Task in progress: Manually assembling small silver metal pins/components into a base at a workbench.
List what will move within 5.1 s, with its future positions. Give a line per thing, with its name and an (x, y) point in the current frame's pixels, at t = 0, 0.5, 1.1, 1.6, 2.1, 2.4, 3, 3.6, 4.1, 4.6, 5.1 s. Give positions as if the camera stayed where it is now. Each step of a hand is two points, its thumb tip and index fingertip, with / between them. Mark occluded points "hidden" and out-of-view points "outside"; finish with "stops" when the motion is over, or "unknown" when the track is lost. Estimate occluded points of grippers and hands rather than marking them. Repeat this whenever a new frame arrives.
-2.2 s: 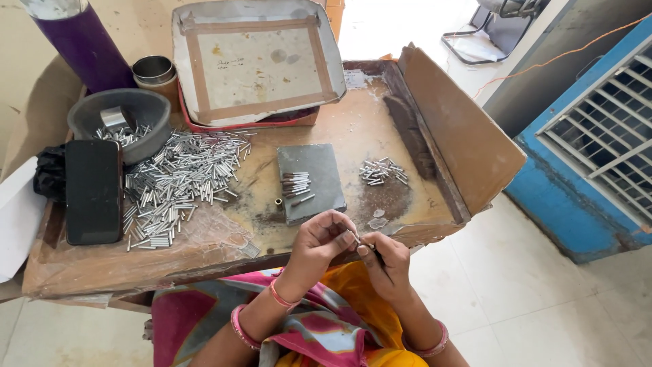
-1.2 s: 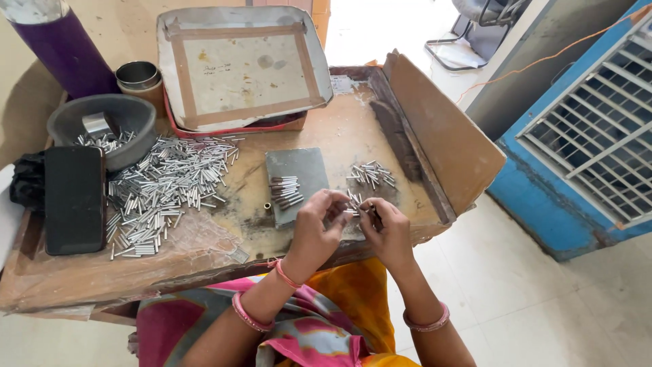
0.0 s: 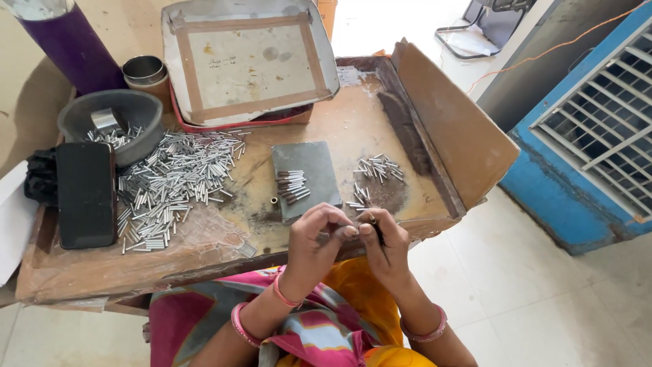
thin dark hand tool with brass tip: (378, 232) (367, 236) (354, 240) (379, 248) (372, 257) (379, 244) (374, 207) (389, 184) (371, 204) (356, 222) (379, 240)
small silver pin: (356, 229) (350, 230) (348, 236) (359, 240) (355, 245) (354, 236) (333, 203) (298, 196) hidden hidden hidden
small silver pin: hidden hidden hidden hidden hidden hidden (353, 208) (372, 222) (342, 204) (348, 220) (360, 230)
left hand: (351, 227)/(346, 224) (341, 218)/(340, 219) (343, 227)/(339, 226) (348, 238)/(350, 235) (349, 240)/(348, 236) (345, 238)/(344, 233) (336, 204)/(336, 194) (367, 219)/(366, 221) (334, 196)/(333, 197) (344, 214)/(341, 211) (350, 225)/(351, 220)
right hand: (360, 223)/(361, 224) (358, 237)/(352, 222) (355, 243)/(352, 216) (361, 244)/(365, 244) (360, 251)/(363, 247) (362, 237)/(366, 237) (361, 207)/(365, 199) (391, 189)/(381, 173) (362, 217)/(351, 199) (356, 224)/(351, 200) (362, 231)/(366, 229)

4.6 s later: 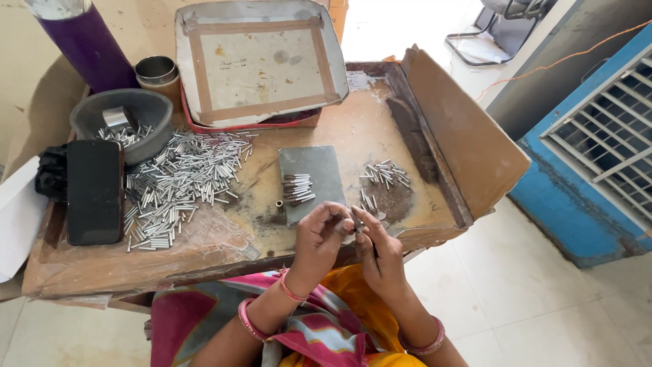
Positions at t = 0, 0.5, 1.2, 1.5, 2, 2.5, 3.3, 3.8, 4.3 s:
thin dark hand tool with brass tip: (362, 229) (385, 248) (380, 256) (380, 235) (381, 202) (397, 196) (362, 230) (387, 251) (383, 259)
small silver pin: (354, 227) (366, 239) (363, 244) (333, 215) (318, 211) (303, 207) stops
small silver pin: hidden hidden hidden hidden hidden (376, 225) (354, 226) (368, 240) (366, 243)
left hand: (350, 222)/(348, 218) (356, 233)/(357, 228) (358, 241)/(357, 237) (328, 219)/(329, 214) (348, 198)/(346, 187) (371, 223)/(369, 221) (349, 225)/(345, 218) (357, 237)/(359, 232) (359, 239)/(358, 234)
right hand: (362, 232)/(358, 207) (367, 239)/(372, 237) (365, 249)/(366, 246) (371, 191)/(376, 189) (367, 197)/(372, 189) (400, 202)/(390, 186) (362, 234)/(360, 206) (369, 242)/(374, 239) (366, 246)/(367, 240)

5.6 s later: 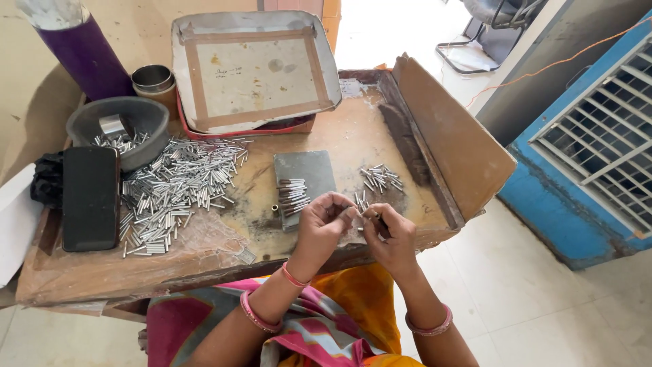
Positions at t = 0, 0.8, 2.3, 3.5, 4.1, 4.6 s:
thin dark hand tool with brass tip: (381, 224) hidden (374, 259) (391, 236) (381, 241) (375, 245)
small silver pin: (360, 214) (348, 219) (358, 245) (333, 221) hidden hidden
small silver pin: hidden hidden (367, 228) (366, 225) (358, 233) (351, 226)
left hand: (355, 212)/(353, 212) (341, 215)/(341, 214) (351, 239)/(350, 236) (327, 225)/(327, 220) (354, 227)/(352, 226) (343, 223)/(343, 220)
right hand: (367, 219)/(369, 213) (365, 235)/(355, 214) (359, 252)/(357, 250) (378, 225)/(379, 224) (363, 234)/(365, 228) (359, 240)/(355, 218)

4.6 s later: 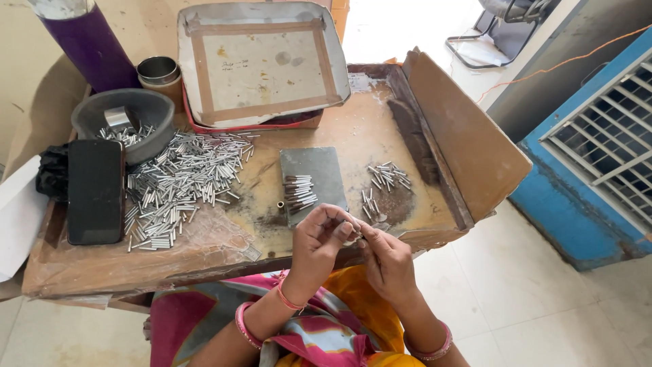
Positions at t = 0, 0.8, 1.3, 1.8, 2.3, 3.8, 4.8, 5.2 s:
thin dark hand tool with brass tip: (379, 246) (368, 254) (380, 258) (378, 255) (379, 264) hidden hidden hidden
small silver pin: (356, 227) (360, 245) (360, 244) (359, 245) (361, 252) hidden hidden hidden
small silver pin: hidden hidden hidden hidden hidden (356, 213) (358, 227) (359, 238)
left hand: (347, 223)/(348, 221) (354, 245)/(353, 241) (353, 245)/(356, 240) (355, 243)/(353, 238) (353, 247)/(351, 241) (350, 207)/(350, 208) (351, 220)/(351, 220) (354, 233)/(352, 231)
right hand: (364, 241)/(360, 218) (359, 255)/(355, 221) (362, 250)/(365, 246) (361, 250)/(366, 247) (364, 256)/(366, 252) (365, 224)/(360, 208) (365, 235)/(360, 212) (362, 240)/(360, 215)

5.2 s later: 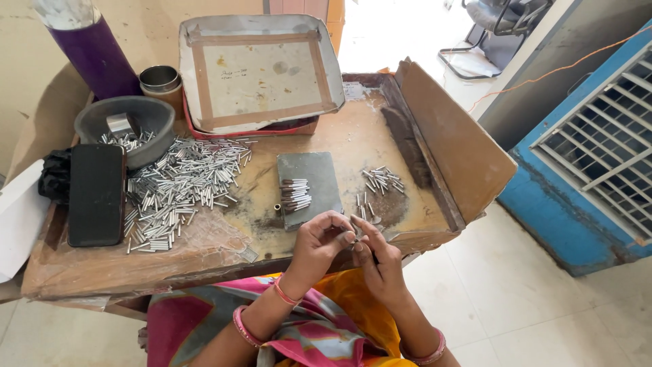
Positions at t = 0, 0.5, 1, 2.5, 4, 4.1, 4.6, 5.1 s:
thin dark hand tool with brass tip: hidden (371, 248) (372, 259) (368, 253) (382, 259) (383, 258) (390, 254) (368, 244)
small silver pin: hidden hidden hidden (350, 243) (356, 249) (356, 254) (336, 238) (338, 234)
left hand: (351, 234)/(349, 233) (334, 223)/(334, 220) (347, 238)/(346, 238) (342, 238)/(342, 237) (348, 242)/(348, 244) (347, 243)/(345, 246) (332, 241)/(330, 238) (331, 242)/(333, 235)
right hand: (359, 242)/(356, 217) (357, 243)/(356, 231) (356, 250)/(359, 247) (354, 247)/(358, 241) (368, 250)/(367, 253) (396, 246)/(386, 244) (379, 231)/(370, 219) (363, 242)/(358, 229)

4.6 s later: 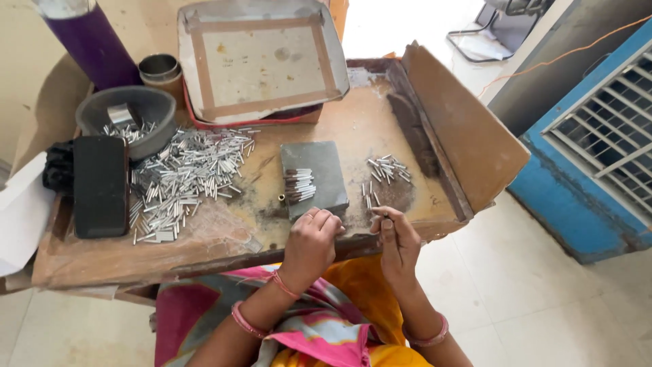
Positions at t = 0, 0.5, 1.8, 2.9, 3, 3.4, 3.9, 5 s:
thin dark hand tool with brass tip: (397, 245) (374, 234) (361, 233) (376, 242) (378, 242) (377, 247) (375, 254) (380, 233)
small silver pin: (342, 228) (344, 224) (333, 219) (361, 238) (359, 235) (355, 237) (356, 241) hidden
left hand: (337, 231)/(336, 228) (336, 233)/(339, 226) (315, 207)/(319, 212) (352, 239)/(354, 235) (352, 238)/(353, 235) (349, 232)/(348, 229) (352, 240)/(347, 237) (358, 224)/(357, 219)
right hand: (386, 221)/(376, 209) (370, 232)/(364, 219) (386, 249)/(377, 232) (360, 242)/(362, 237) (361, 243)/(368, 243) (358, 242)/(365, 245) (359, 246)/(362, 244) (365, 229)/(366, 222)

